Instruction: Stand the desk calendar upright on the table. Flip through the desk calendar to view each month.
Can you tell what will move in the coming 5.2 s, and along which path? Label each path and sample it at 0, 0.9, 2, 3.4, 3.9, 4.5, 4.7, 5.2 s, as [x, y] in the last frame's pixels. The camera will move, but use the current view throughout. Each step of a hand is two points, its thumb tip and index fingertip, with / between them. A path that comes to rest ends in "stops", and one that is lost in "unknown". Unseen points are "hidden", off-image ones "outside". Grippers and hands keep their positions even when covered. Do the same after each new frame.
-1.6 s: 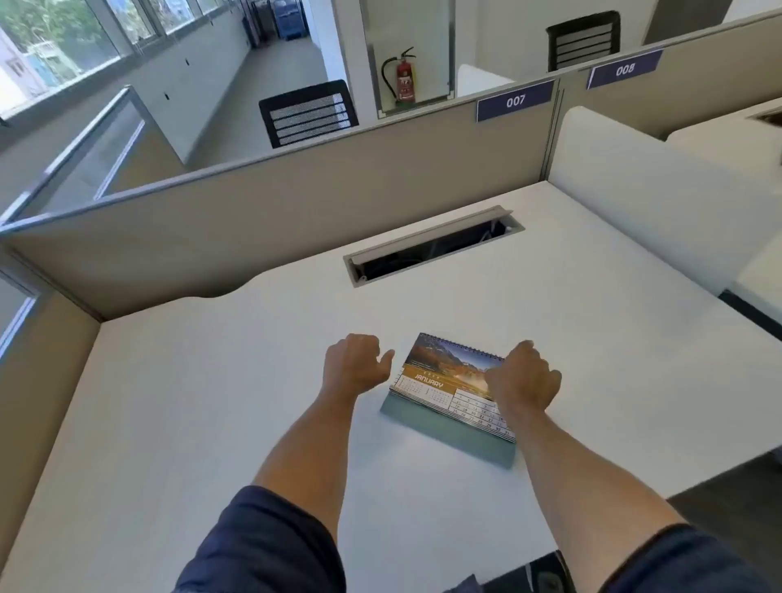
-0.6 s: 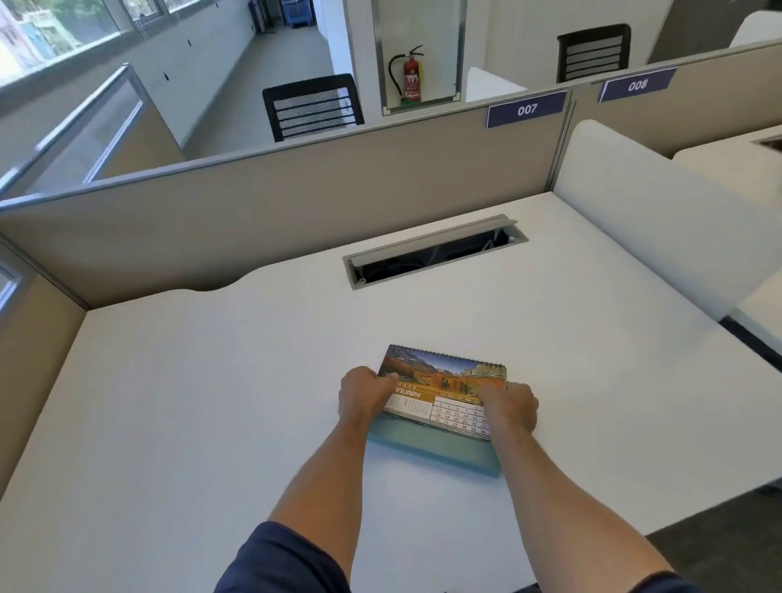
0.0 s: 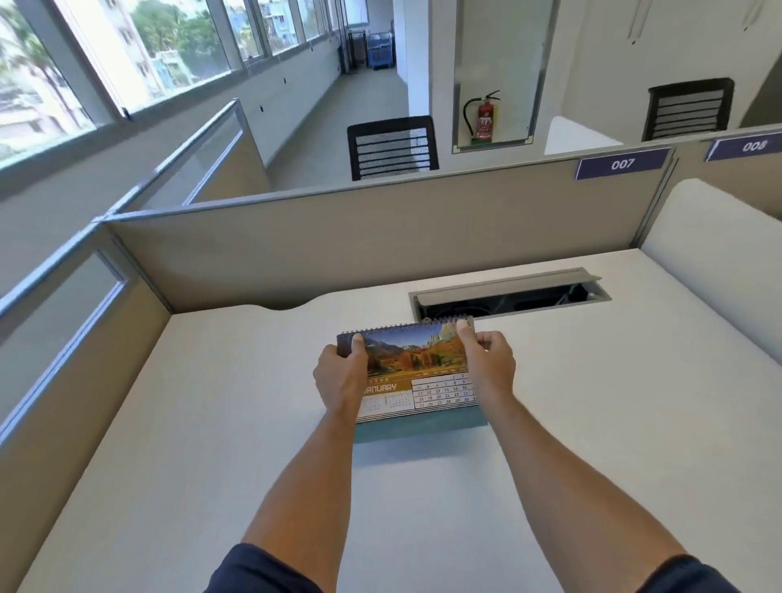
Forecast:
spiral-bound desk calendar: [412, 377] [365, 312] [364, 315] [365, 326] [364, 320] [366, 323] [366, 323] [359, 315]
left hand: [355, 335]/[353, 354] [314, 294]/[321, 320] [308, 300]/[314, 325] [320, 348]/[329, 353] [306, 340]/[315, 350] [311, 349]/[321, 352] [310, 349]/[320, 354] [300, 325]/[311, 324]
right hand: [463, 325]/[469, 343] [405, 268]/[416, 278] [417, 281]/[416, 304] [416, 328]/[422, 331] [418, 321]/[423, 333] [424, 330]/[423, 316] [423, 331]/[412, 300] [402, 247]/[406, 251]

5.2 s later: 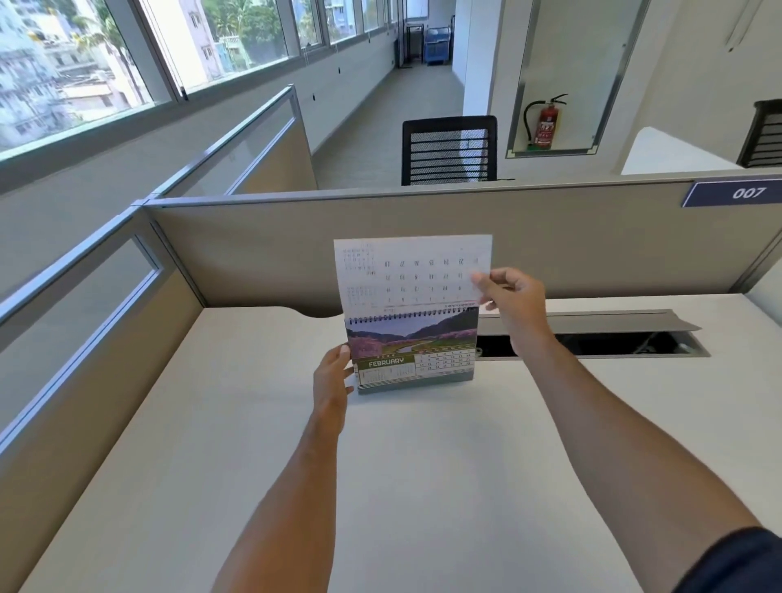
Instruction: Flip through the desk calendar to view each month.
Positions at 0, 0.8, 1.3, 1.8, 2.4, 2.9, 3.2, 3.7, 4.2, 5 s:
left hand: [342, 349]/[354, 348] [357, 363]/[354, 362] [363, 370]/[359, 381] [349, 372]/[356, 372] [312, 323]/[354, 325] [322, 331]/[351, 335] [331, 333]/[350, 338] [354, 359]/[355, 363] [362, 367]/[357, 376] [324, 338]/[355, 343]
right hand: [475, 275]/[480, 280] [476, 351]/[470, 350] [478, 365]/[485, 353] [478, 353]/[482, 375] [506, 271]/[460, 278] [463, 356]/[472, 339] [463, 354]/[475, 339] [473, 365]/[484, 347] [478, 366]/[483, 368] [501, 278]/[471, 284]

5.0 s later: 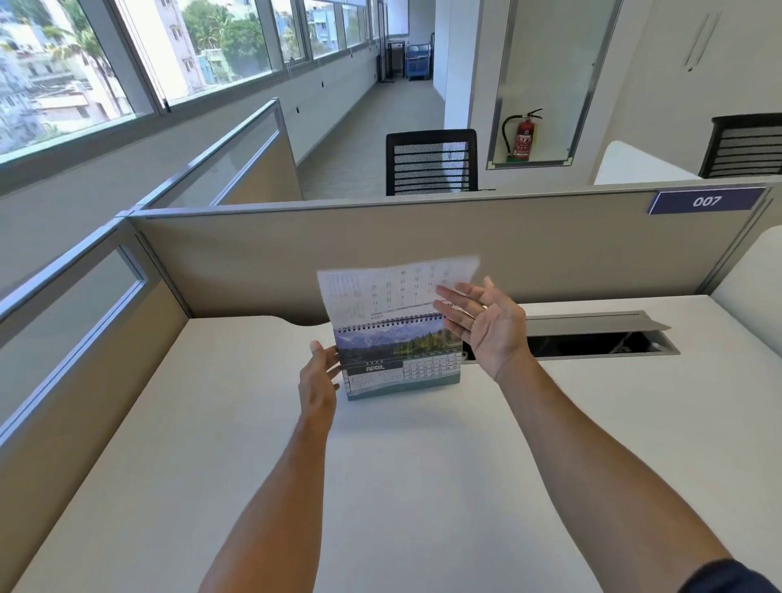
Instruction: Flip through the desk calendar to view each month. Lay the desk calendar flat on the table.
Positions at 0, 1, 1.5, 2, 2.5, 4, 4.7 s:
left hand: [312, 345]/[343, 349] [345, 365]/[342, 378] [329, 362]/[341, 369] [316, 348]/[340, 352] [340, 369]/[336, 368] [314, 351]/[331, 363] [329, 335]/[334, 342]
right hand: [481, 282]/[454, 289] [448, 358]/[462, 340] [461, 362]/[462, 363] [496, 268]/[447, 275] [459, 331]/[452, 339] [465, 319]/[452, 336] [462, 306]/[458, 329]

